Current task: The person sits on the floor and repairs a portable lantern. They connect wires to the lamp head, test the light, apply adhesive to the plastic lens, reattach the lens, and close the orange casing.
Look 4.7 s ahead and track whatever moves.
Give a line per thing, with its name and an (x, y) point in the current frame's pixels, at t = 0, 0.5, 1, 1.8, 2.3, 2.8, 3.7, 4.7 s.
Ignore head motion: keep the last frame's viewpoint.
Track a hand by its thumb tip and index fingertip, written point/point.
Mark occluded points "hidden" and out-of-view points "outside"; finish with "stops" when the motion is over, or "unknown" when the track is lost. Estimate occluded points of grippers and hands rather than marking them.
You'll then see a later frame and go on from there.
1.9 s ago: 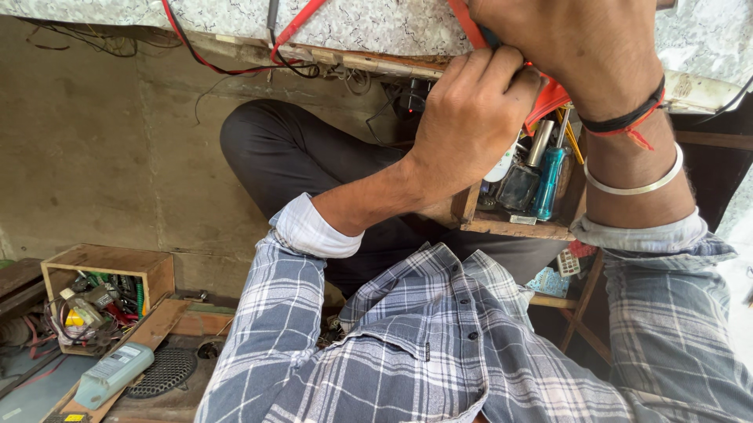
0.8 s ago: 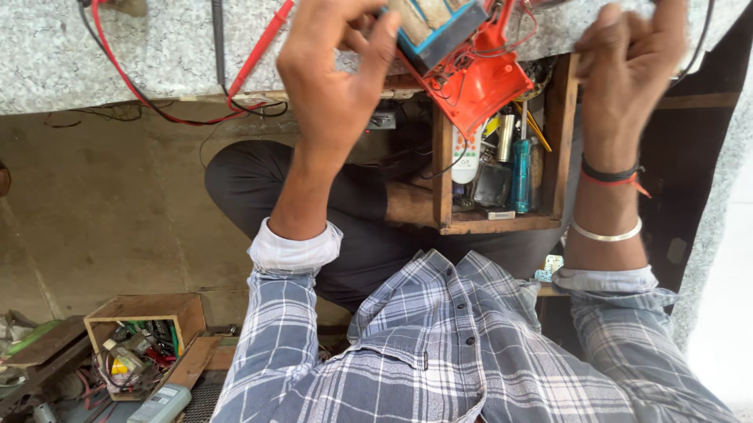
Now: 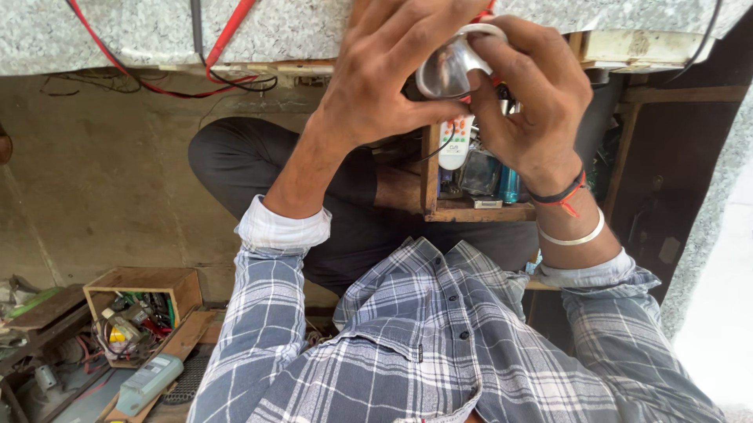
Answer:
orange lantern casing half with blue battery: (480, 16) (426, 65) (418, 63) (498, 66) (504, 69) stops
silver cone reflector lamp head: (456, 65) (476, 46) (462, 43) (447, 51) (452, 52) stops
left hand: (467, 114)/(475, 11) (478, 105)/(460, 12) (470, 104)/(442, 7) (450, 118)/outside (456, 119)/outside (457, 115)/outside (457, 117)/outside (455, 118)/(427, 3)
right hand: (482, 74)/(485, 47) (564, 34)/(554, 12) (488, 60)/(499, 29) (531, 12)/(526, 12) (565, 9)/(563, 8) (579, 13)/(558, 11) (576, 9)/(554, 15) (554, 13)/(545, 34)

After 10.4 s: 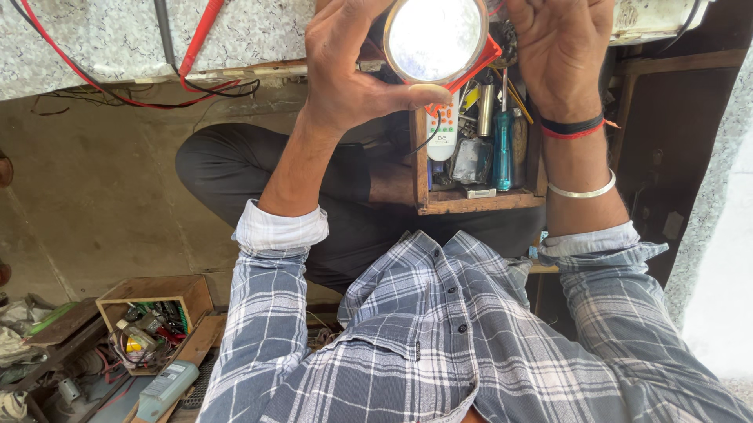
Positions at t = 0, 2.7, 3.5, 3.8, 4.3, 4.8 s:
orange lantern casing half with blue battery: (491, 52) (488, 53) outside outside outside outside
silver cone reflector lamp head: (435, 35) (436, 36) (440, 40) (442, 41) (447, 35) (465, 46)
left hand: (449, 103)/outside (444, 101)/outside (452, 101)/outside (451, 101)/outside (456, 89)/outside (463, 101)/outside
right hand: outside outside outside outside (509, 6)/outside (475, 58)/(489, 21)

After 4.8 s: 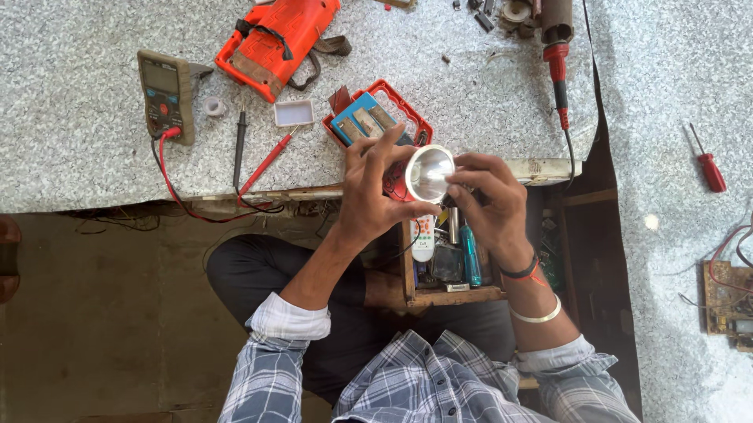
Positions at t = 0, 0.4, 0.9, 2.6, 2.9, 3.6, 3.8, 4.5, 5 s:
orange lantern casing half with blue battery: (379, 127) (380, 131) (403, 162) (404, 148) (394, 172) stops
silver cone reflector lamp head: (429, 174) (440, 187) (426, 184) stops
left hand: (437, 217)/(396, 127) (446, 230)/(431, 152) (417, 178)/(408, 152) (410, 191)/(403, 166) (405, 252)/(410, 177) (465, 354)/(474, 258) (423, 301)/(431, 224) (426, 386)/(493, 298) (420, 288)/(430, 215)
right hand: (443, 191)/(449, 169) (462, 184)/(471, 159) (453, 178)/(463, 171) unknown

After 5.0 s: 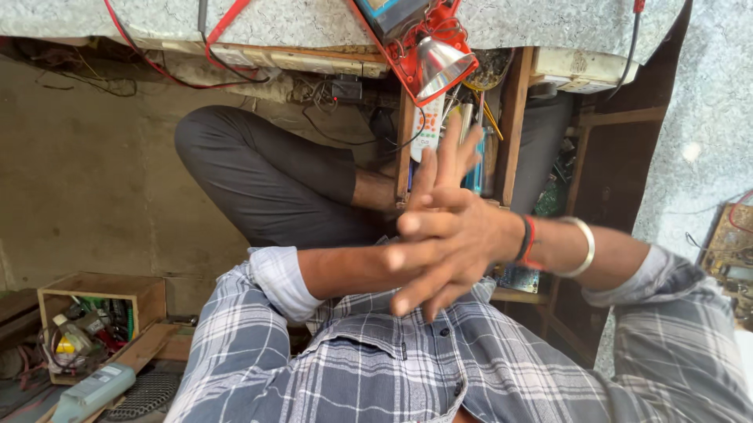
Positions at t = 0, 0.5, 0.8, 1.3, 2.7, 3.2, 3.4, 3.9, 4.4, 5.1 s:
clear round plastic lens: hidden hidden hidden hidden (439, 118) hidden hidden hidden (454, 152) (423, 101)
left hand: (414, 191)/(440, 110) (406, 249)/(493, 185) (445, 221)/(466, 118) (436, 226)/(440, 113) (405, 60)/(483, 21) (437, 195)/(446, 99) (422, 135)/(486, 50) (450, 122)/(501, 70) (461, 104)/(488, 140) outside/(422, 59)
right hand: (432, 307)/(396, 288) (477, 182)/(447, 104) (467, 248)/(492, 140) (457, 319)/(438, 238) (472, 100)/(496, 60) (470, 208)/(453, 107) (494, 162)/(492, 57) (380, 277)/(350, 259) (435, 339)/(378, 289) (467, 161)/(475, 120)

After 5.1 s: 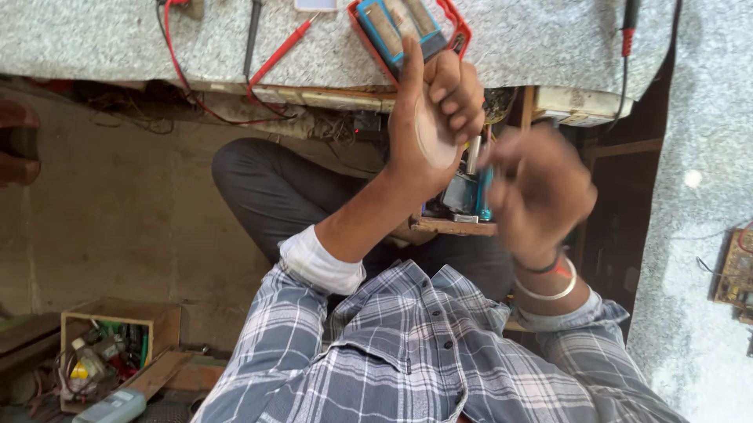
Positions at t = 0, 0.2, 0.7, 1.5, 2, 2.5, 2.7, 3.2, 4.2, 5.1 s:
clear round plastic lens: (435, 132) (448, 135) (492, 127) (438, 147) (364, 122) (363, 83) (372, 101) (363, 112) (377, 129) (371, 134)
small thin metal pin tool: hidden hidden hidden hidden hidden hidden hidden (398, 142) (411, 155) (417, 149)
left hand: (406, 38)/(434, 96) (412, 50)/(450, 102) (487, 113)/(492, 107) (410, 142)/(429, 82) (316, 100)/(352, 42) (316, 59)/(357, 39) (309, 30)/(343, 89) (294, 77)/(346, 107) (298, 83)/(355, 122) (288, 107)/(354, 135)
right hand: (476, 183)/(482, 148) (455, 179)/(493, 109) (520, 101)/(512, 112) (433, 198)/(440, 176) (544, 162)/(538, 145) (648, 101)/(667, 96) (654, 101)/(657, 95) (409, 155)/(405, 138) (426, 159)/(424, 150) (427, 156)/(426, 147)

